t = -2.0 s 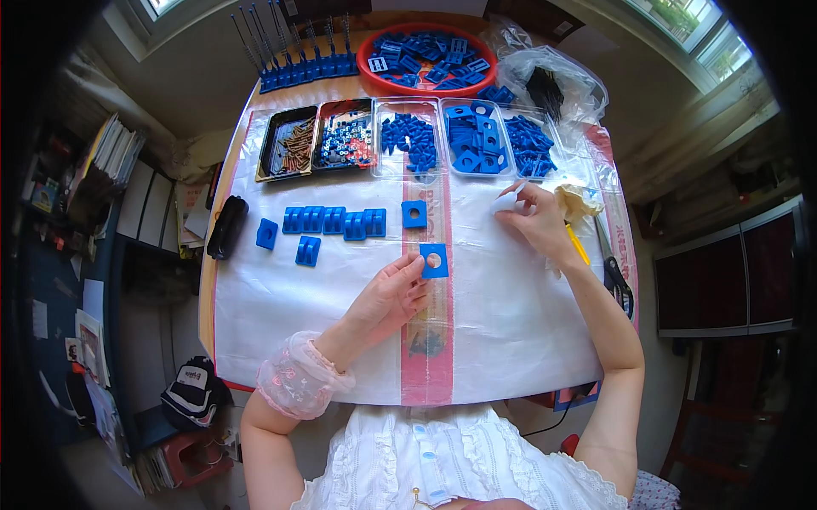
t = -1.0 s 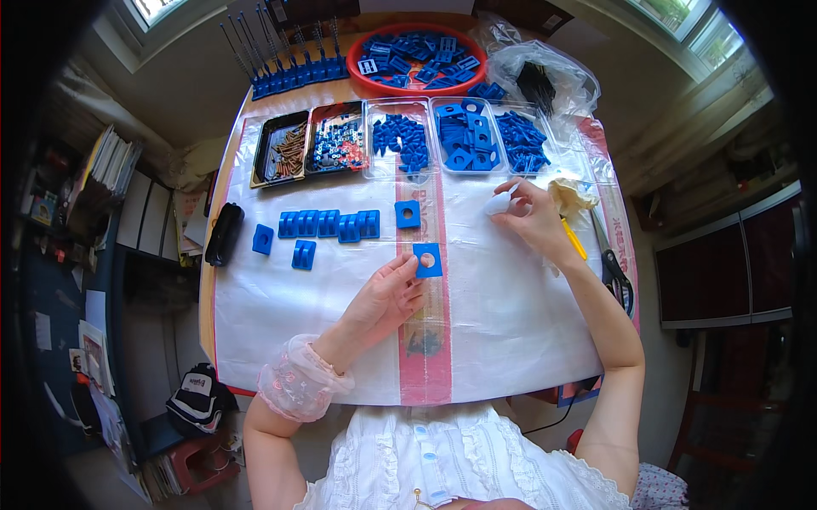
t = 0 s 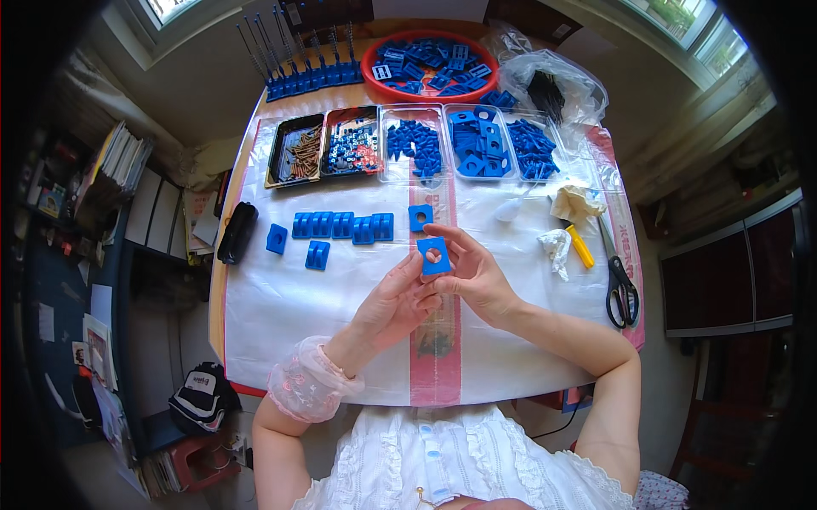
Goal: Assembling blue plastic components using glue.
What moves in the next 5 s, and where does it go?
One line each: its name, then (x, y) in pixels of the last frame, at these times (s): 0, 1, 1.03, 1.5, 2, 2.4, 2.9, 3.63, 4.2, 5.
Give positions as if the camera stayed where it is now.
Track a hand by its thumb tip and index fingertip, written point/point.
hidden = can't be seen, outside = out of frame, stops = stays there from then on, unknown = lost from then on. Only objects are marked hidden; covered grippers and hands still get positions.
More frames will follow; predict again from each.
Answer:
blue square plate with round hole: (434, 255) (439, 257) (439, 257) (446, 260) (446, 283) (443, 282) (458, 259) (472, 254) stops
blue ribbed plastic bracket: (383, 227) (383, 227) (383, 227) (383, 227) (383, 227) (383, 227) (383, 227) (383, 227) (386, 227) (412, 256)
left hand: (416, 252)/(435, 255) (422, 255)/(444, 258) (422, 254)/(444, 258) (414, 254)/(451, 260) (434, 280)/(461, 276) (422, 277)/(456, 273) (430, 267)/(458, 275) (368, 242)/(369, 213) (384, 240)/(387, 211) (418, 277)/(410, 233)
right hand: (433, 288)/(426, 229) (437, 285)/(429, 235) (437, 285)/(430, 235) (456, 281)/(451, 242) (463, 295)/(450, 254) (458, 298)/(452, 260) (470, 277)/(468, 243) (481, 267)/(482, 236) stops

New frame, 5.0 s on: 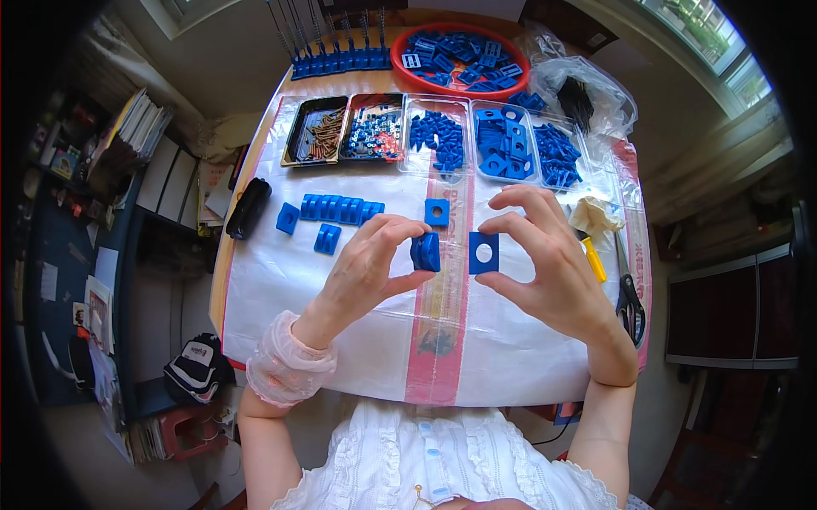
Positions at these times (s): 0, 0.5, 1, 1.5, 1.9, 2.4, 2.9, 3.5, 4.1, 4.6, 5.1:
blue square plate with round hole: (484, 252) (490, 247) (485, 248) (476, 249) (462, 258) (453, 264) stops
blue ribbed plastic bracket: (425, 251) (443, 258) (448, 260) (449, 261) (442, 259) stops
left hand: (428, 272)/(425, 227) (429, 246)/(450, 233) (435, 249)/(451, 231) (437, 260)/(452, 240) (436, 259)/(452, 242) (437, 262)/(455, 247) stops
right hand: (491, 273)/(494, 236) (496, 268)/(500, 230) (491, 267)/(494, 231) (482, 267)/(482, 232) (471, 277)/(464, 241) (467, 282)/(460, 247) (468, 279)/(458, 244) (467, 280)/(453, 243) stops

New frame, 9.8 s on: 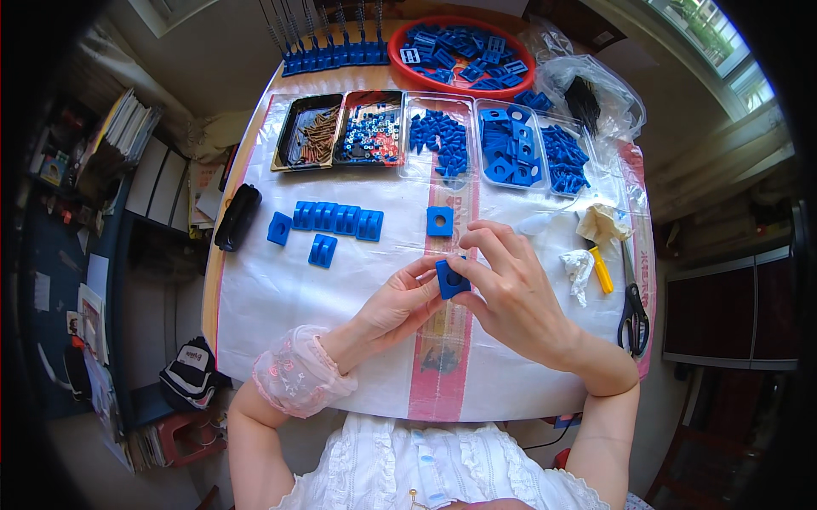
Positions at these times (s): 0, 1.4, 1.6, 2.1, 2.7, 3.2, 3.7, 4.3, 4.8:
right hand: (467, 296)/(457, 261) (470, 293)/(463, 263) (471, 292)/(463, 262) (469, 292)/(464, 261) (470, 290)/(465, 266) (471, 291)/(466, 268) (469, 296)/(463, 262) (506, 276)/(494, 264) (491, 277)/(475, 280)

